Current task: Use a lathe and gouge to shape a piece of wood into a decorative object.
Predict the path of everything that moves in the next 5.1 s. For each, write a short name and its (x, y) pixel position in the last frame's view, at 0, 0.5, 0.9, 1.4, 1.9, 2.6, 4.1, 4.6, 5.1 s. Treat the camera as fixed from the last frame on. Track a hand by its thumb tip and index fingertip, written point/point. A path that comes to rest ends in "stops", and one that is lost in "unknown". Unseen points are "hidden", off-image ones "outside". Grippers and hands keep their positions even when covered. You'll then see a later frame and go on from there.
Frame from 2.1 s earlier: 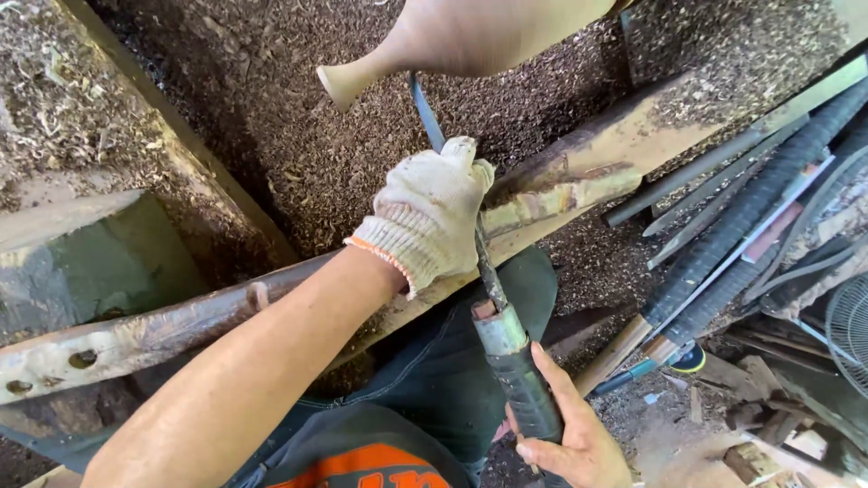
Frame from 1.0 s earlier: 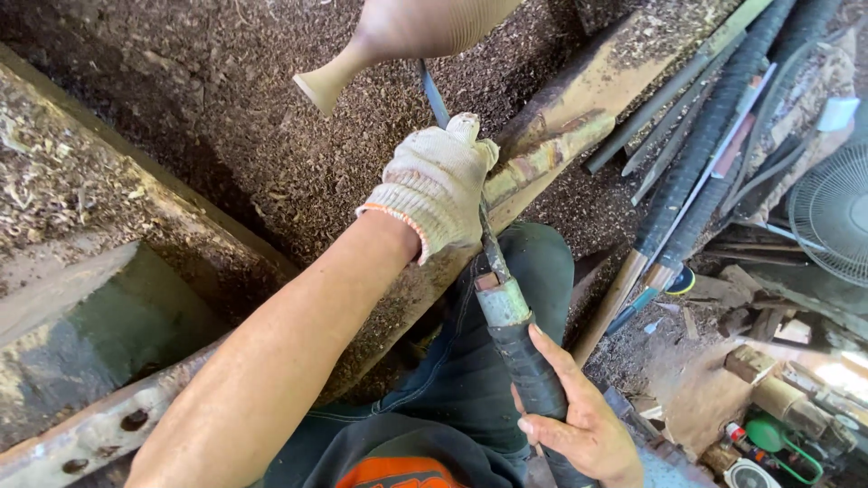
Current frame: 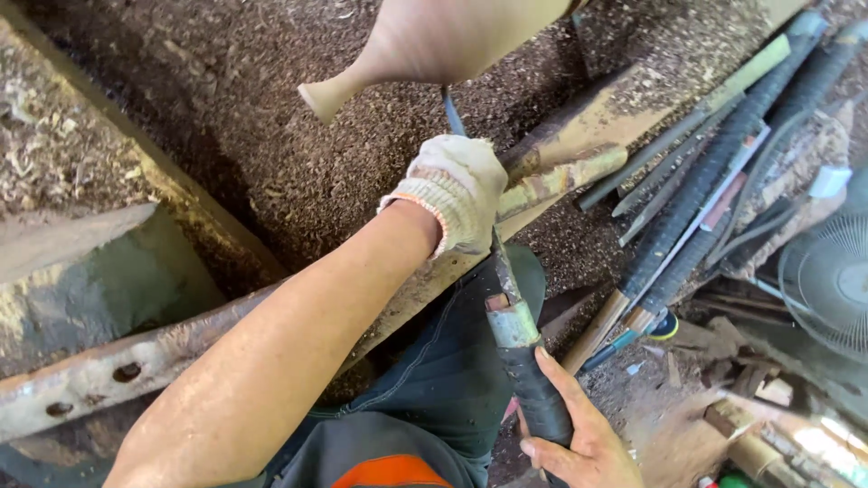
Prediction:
long turning gouge with black wrapped handle: (511, 324) (533, 310) (529, 314) (513, 327) (521, 320) (543, 295) (522, 333) (552, 323) (572, 316)
left hand: (478, 231)/(467, 205) (479, 224)/(475, 200) (478, 224)/(472, 199) (472, 232)/(473, 206) (477, 229)/(473, 204) (477, 201)/(475, 185) (494, 233)/(539, 159) (519, 85)/outside (479, 109)/outside
right hand: (525, 451)/(538, 357) (568, 422)/(569, 338) (561, 432)/(561, 348) (527, 450)/(538, 369) (542, 441)/(550, 360) (585, 397)/(576, 319) (523, 448)/(543, 357) unknown

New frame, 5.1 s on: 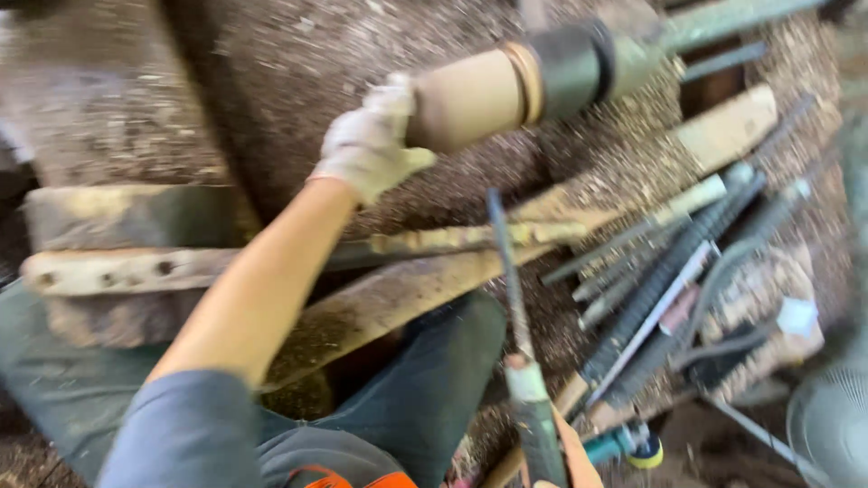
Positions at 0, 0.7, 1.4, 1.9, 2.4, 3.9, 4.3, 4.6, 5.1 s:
long turning gouge with black wrapped handle: (525, 382) (490, 369) (489, 334) (477, 339) (467, 348) (582, 367) (560, 338) (566, 308) (562, 276)
long notched tool rest bar with holes: (325, 255) (325, 255) (325, 255) (325, 255) (325, 255) (310, 228) (325, 230) (320, 243) (320, 243)
left hand: (435, 162)/(394, 81) (454, 238)/(484, 215) (446, 254)/(450, 222) (443, 256)/(452, 225) (449, 259)/(464, 227) (287, 233)/(295, 200) (299, 250)/(310, 204) (454, 213)/(471, 191) (494, 178)/(501, 159)
right hand: (537, 475)/(549, 415) outside/(527, 397) (517, 468)/(514, 382) (494, 468)/(498, 391) (463, 486)/(481, 409) (595, 453)/(597, 365) (582, 410)/(581, 333) (589, 392)/(591, 307) (609, 362)/(576, 273)

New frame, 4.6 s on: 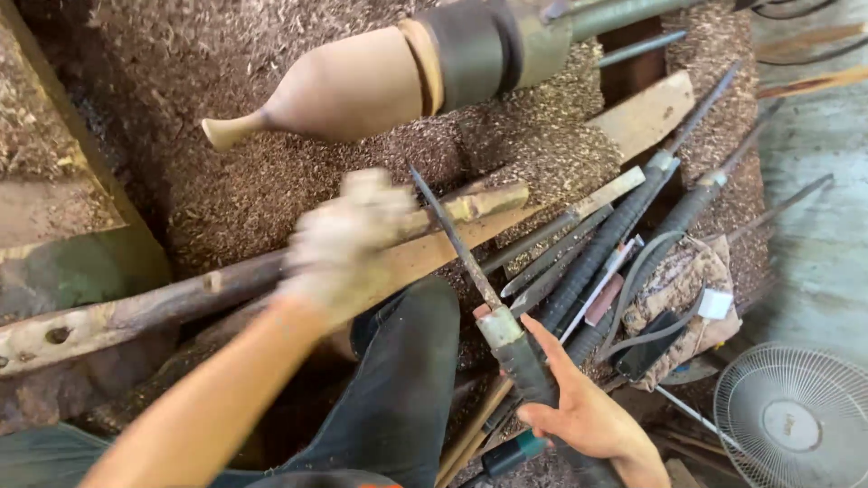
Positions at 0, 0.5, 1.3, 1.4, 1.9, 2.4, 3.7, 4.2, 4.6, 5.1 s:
long turning gouge with black wrapped handle: (499, 327) (493, 299) (454, 302) (451, 303) (442, 309) (477, 294) (470, 281) (481, 277) (499, 269) (474, 286)
left hand: (375, 236)/(393, 212) (420, 193)/(428, 171) (410, 189)/(427, 165) (412, 188)/(427, 167) (431, 176)/(420, 173) (410, 189)/(433, 169) (407, 179)/(406, 151) (404, 194)/(409, 158) (408, 191)/(404, 164) (407, 186)/(408, 161)
right hand: (521, 415)/(524, 323) (538, 388)/(508, 293) (467, 397)/(472, 313) (461, 399)/(470, 317) (436, 403)/(457, 321) (506, 382)/(495, 280) (506, 376)/(495, 294) (525, 365)/(507, 286) (557, 350)/(527, 273) (514, 376)/(504, 296)

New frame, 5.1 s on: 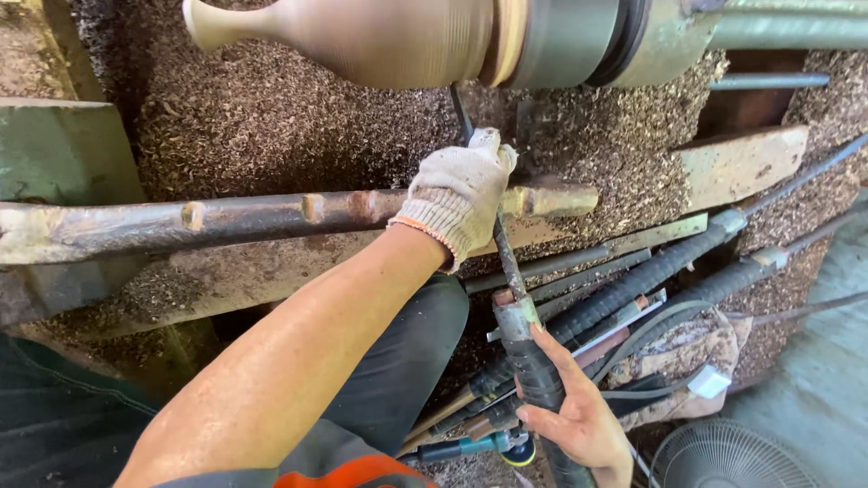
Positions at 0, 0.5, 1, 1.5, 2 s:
long turning gouge with black wrapped handle: (515, 319) (512, 319) (560, 303) (551, 301) (528, 310)
left hand: (486, 187)/(496, 159) (517, 157)/(493, 160) (487, 200)/(491, 166) (493, 203)/(493, 167) (505, 161)/(494, 154)
right hand: (520, 419)/(534, 333) (516, 416)/(531, 332) (594, 400)/(579, 314) (579, 402)/(573, 312) (539, 409)/(546, 327)

